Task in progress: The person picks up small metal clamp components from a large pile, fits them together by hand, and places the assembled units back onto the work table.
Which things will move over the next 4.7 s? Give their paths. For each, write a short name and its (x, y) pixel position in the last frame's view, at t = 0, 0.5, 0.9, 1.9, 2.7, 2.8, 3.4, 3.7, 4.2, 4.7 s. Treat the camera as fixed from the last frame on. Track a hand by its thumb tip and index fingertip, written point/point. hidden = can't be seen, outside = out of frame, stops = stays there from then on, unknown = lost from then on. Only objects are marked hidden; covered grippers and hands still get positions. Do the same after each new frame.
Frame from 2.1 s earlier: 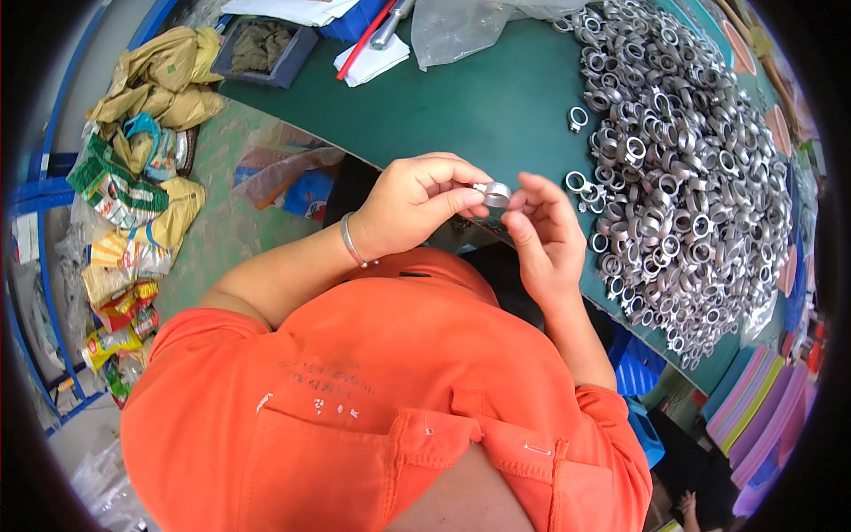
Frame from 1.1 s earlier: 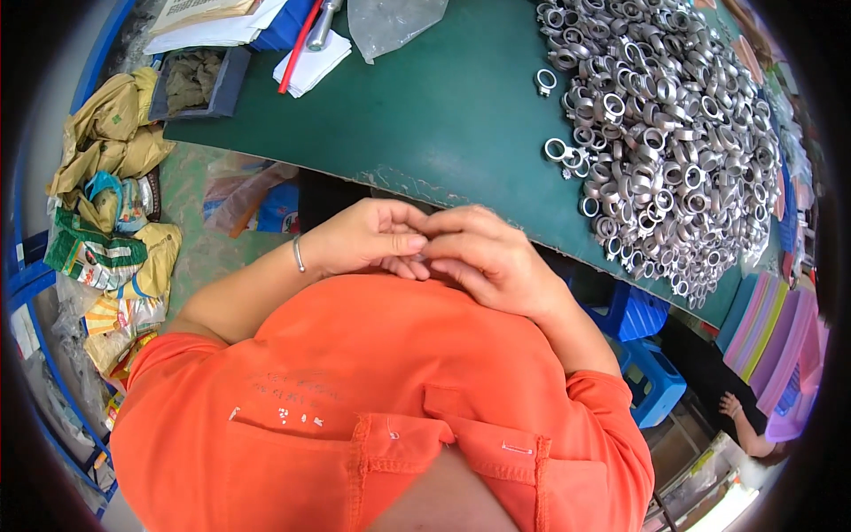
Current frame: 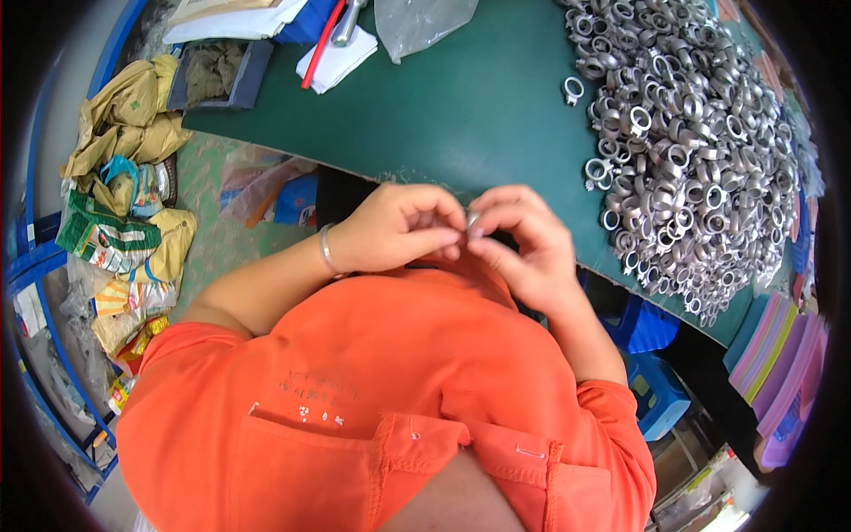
silver ring clamp: (573, 89) (572, 88) (494, 173) hidden hidden hidden hidden hidden hidden hidden
silver ring clamp: hidden hidden hidden hidden (505, 164) (504, 175) (475, 228) hidden hidden hidden
silver ring clamp: (597, 170) (597, 170) (597, 170) (597, 170) (597, 170) (597, 170) (597, 170) (595, 169) (506, 189) (506, 205)
left hand: (454, 237)/(462, 227) (449, 232)/(456, 221) (470, 192)/(475, 190) (437, 234)/(447, 208) (494, 170)/(504, 150) (493, 181)/(502, 163) (462, 230)/(468, 218) (430, 242)/(447, 220) (491, 191)/(495, 194) (485, 181)/(494, 196)
right hand: (479, 238)/(477, 222) (543, 104)/(564, 104) (497, 192)/(506, 183) (579, 173)/(582, 144) (509, 180)/(515, 157) (508, 189)/(509, 172) (491, 231)/(507, 204) (575, 188)/(593, 171) (504, 206)/(511, 199) (497, 223)/(539, 204)

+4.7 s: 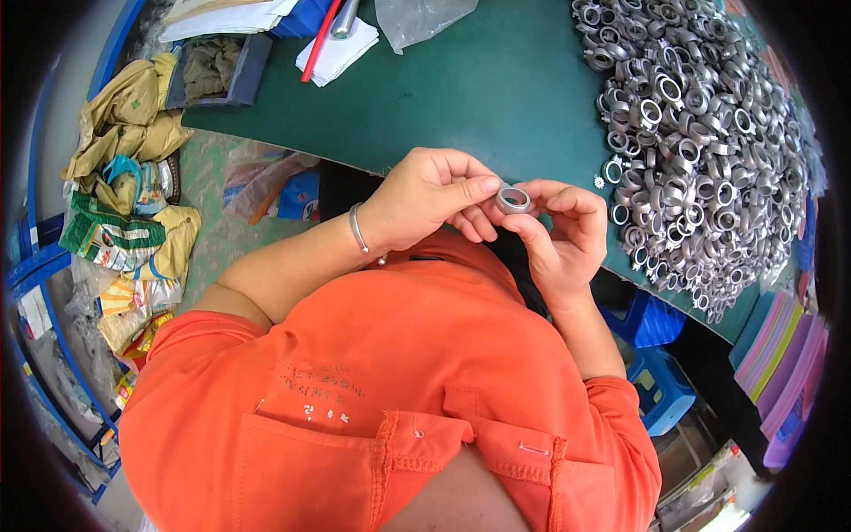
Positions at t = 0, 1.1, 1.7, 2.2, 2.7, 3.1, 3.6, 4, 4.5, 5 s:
silver ring clamp: (513, 199) (513, 204) (493, 217) hidden hidden hidden hidden hidden hidden hidden
silver ring clamp: hidden hidden hidden (640, 113) (552, 154) (508, 168) (512, 192) (438, 236) hidden hidden
silver ring clamp: (613, 172) (613, 172) (613, 172) (613, 172) (613, 172) (613, 172) (613, 172) (614, 165) (534, 180) (522, 195)
left hand: (491, 175)/(500, 190) (493, 196)/(503, 193) (480, 218)/(482, 207) (447, 246)/(452, 240) (491, 209)/(498, 210) (502, 178)/(503, 182) (492, 194)/(499, 184) (436, 223)/(452, 225) (492, 209)/(499, 209) (498, 207)/(507, 200)
right hand: (504, 219)/(547, 199) (519, 222)/(537, 208) (497, 237)/(500, 227) (635, 147)/(633, 108) (556, 164)/(561, 144) (513, 189)/(521, 178) (519, 188)/(512, 174) (605, 193)/(604, 187) (536, 197)/(539, 190) (518, 209)/(539, 201)

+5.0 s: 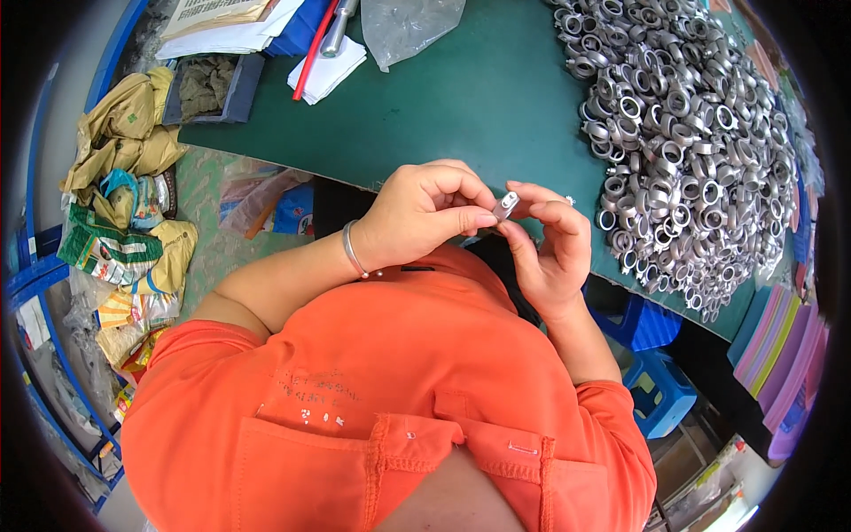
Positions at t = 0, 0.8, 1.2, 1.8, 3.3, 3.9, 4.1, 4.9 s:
silver ring clamp: (505, 205) (449, 185) (447, 169) (444, 180) (424, 193) (437, 246) hidden hidden
silver ring clamp: hidden (563, 145) (495, 178) (502, 185) (459, 199) (455, 251) hidden hidden
silver ring clamp: hidden hidden (570, 145) (570, 145) (522, 197) (522, 209) (438, 247) hidden
silver ring clamp: hidden hidden (545, 169) (545, 169) (545, 169) (545, 169) (545, 169) (513, 198)
left hand: (484, 217)/(492, 210) (482, 199)/(483, 190) (482, 178)/(488, 162) (482, 192)/(483, 170) (451, 190)/(470, 160) (445, 246)/(467, 240) (440, 218)/(463, 230) (486, 217)/(491, 205)
right hand: (504, 219)/(524, 210) (573, 144)/(578, 139) (496, 189)/(511, 162) (513, 187)/(514, 167) (527, 191)/(513, 178) (518, 208)/(511, 192) (490, 243)/(474, 237) (520, 217)/(539, 205)

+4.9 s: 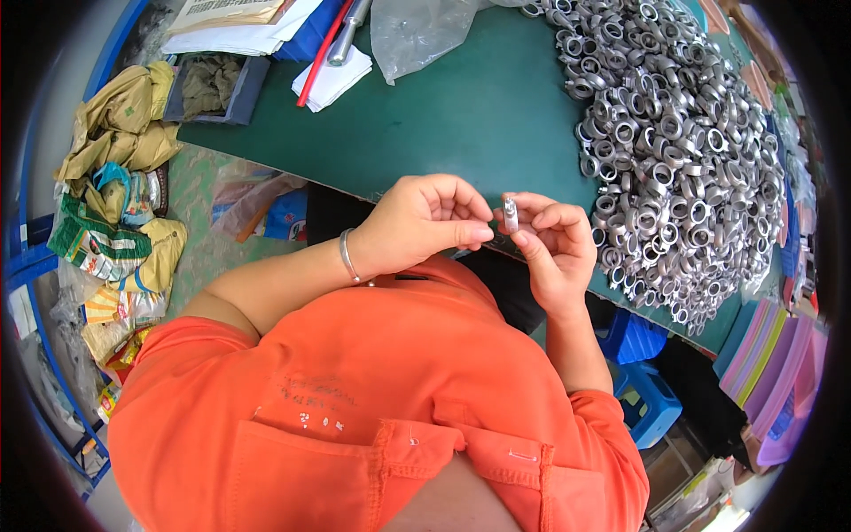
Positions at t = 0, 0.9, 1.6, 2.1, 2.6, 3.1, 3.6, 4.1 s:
silver ring clamp: (509, 214) (444, 200) (444, 205) (404, 245) hidden hidden hidden hidden
silver ring clamp: hidden (563, 167) (495, 201) hidden hidden hidden hidden hidden
handful of silver ring clamps: hidden hidden hidden hidden (598, 91) (553, 106) (530, 130) (493, 144)
left hand: (482, 232)/(487, 220) (483, 213)/(478, 213) (477, 212)/(482, 206) (413, 231)/(426, 233) (453, 277)/(470, 263) (500, 165)/(517, 91) (500, 172)/(535, 103) (445, 172)/(455, 102)
right hand: (515, 232)/(533, 221) (554, 177)/(566, 156) (502, 203)/(504, 183) (555, 146)/(561, 107) (572, 119)/(572, 99) (545, 136)/(547, 123) (517, 165)/(547, 126) (551, 178)/(557, 155)

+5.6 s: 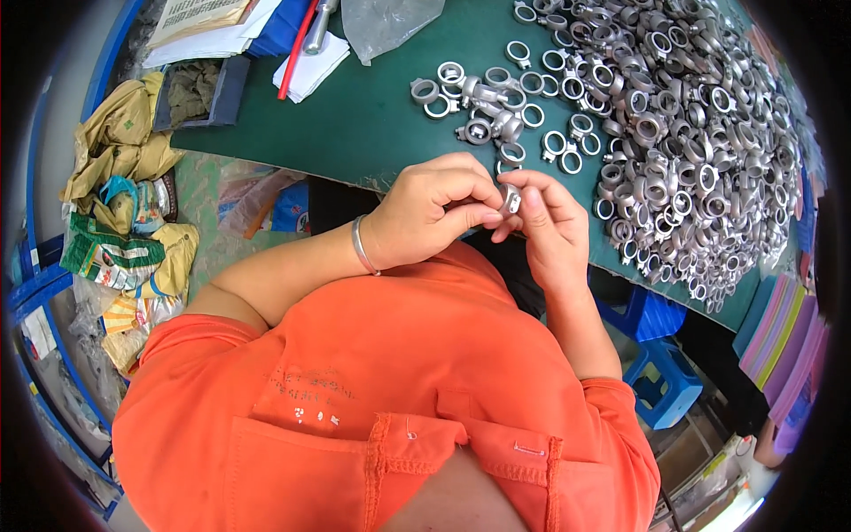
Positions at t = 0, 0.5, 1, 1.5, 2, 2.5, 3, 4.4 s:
silver ring clamp: (511, 199) (522, 194) (508, 228) hidden hidden hidden hidden hidden
silver ring clamp: (512, 152) (512, 152) (512, 152) (508, 154) (507, 197) (442, 240) hidden hidden
left hand: (492, 213)/(492, 208) (460, 239)/(477, 236) (417, 234)/(425, 230) (409, 245)/(422, 243) (454, 258)/(455, 250) (451, 206)/(473, 230) (456, 249)/(466, 239) (466, 219)/(473, 208)
right hand: (519, 198)/(509, 179) (527, 210)/(542, 176) (516, 226)/(515, 212) (514, 165)/(521, 156) (510, 215)/(525, 203) (482, 230)/(483, 215) (510, 190)/(517, 180) (484, 221)/(482, 215)

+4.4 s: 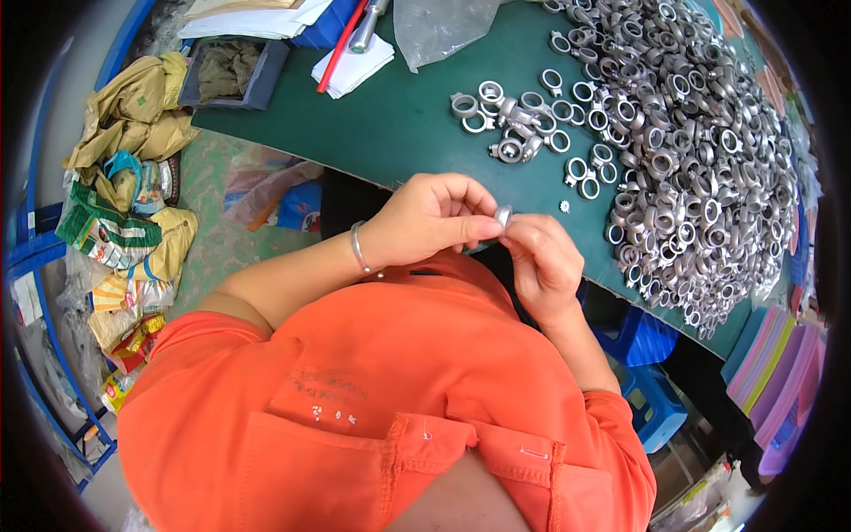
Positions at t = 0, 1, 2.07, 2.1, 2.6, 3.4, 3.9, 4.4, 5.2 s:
silver ring clamp: (501, 218) (447, 237) hidden hidden hidden hidden hidden hidden hidden
silver ring clamp: hidden (530, 147) (470, 188) (470, 187) (448, 240) hidden hidden hidden hidden
silver ring clamp: hidden hidden (524, 147) (528, 149) (504, 209) (454, 248) hidden hidden hidden
silver ring clamp: (511, 150) (511, 150) (511, 150) (511, 150) (511, 150) (501, 165) (500, 201) hidden hidden
silver ring clamp: hidden hidden hidden hidden (518, 131) (518, 131) (518, 131) (518, 137) (537, 198)
silver ring clamp: (473, 121) (473, 121) (473, 121) (473, 121) (473, 121) (473, 121) (473, 121) (473, 121) (508, 127)
left hand: (490, 230)/(496, 220) (439, 260)/(444, 251) (475, 203)/(486, 150) (476, 203)/(486, 150) (450, 254)/(461, 232) (448, 249)/(454, 239) (483, 215)/(491, 198) (447, 247)/(454, 237) (499, 143)/(506, 127)
right hand: (504, 234)/(504, 228) (526, 164)/(543, 164) (518, 161)/(525, 155) (524, 165)/(530, 159) (500, 228)/(516, 211) (506, 184)/(508, 170) (501, 219)/(504, 216) (522, 152)/(526, 138) (551, 203)/(546, 187)

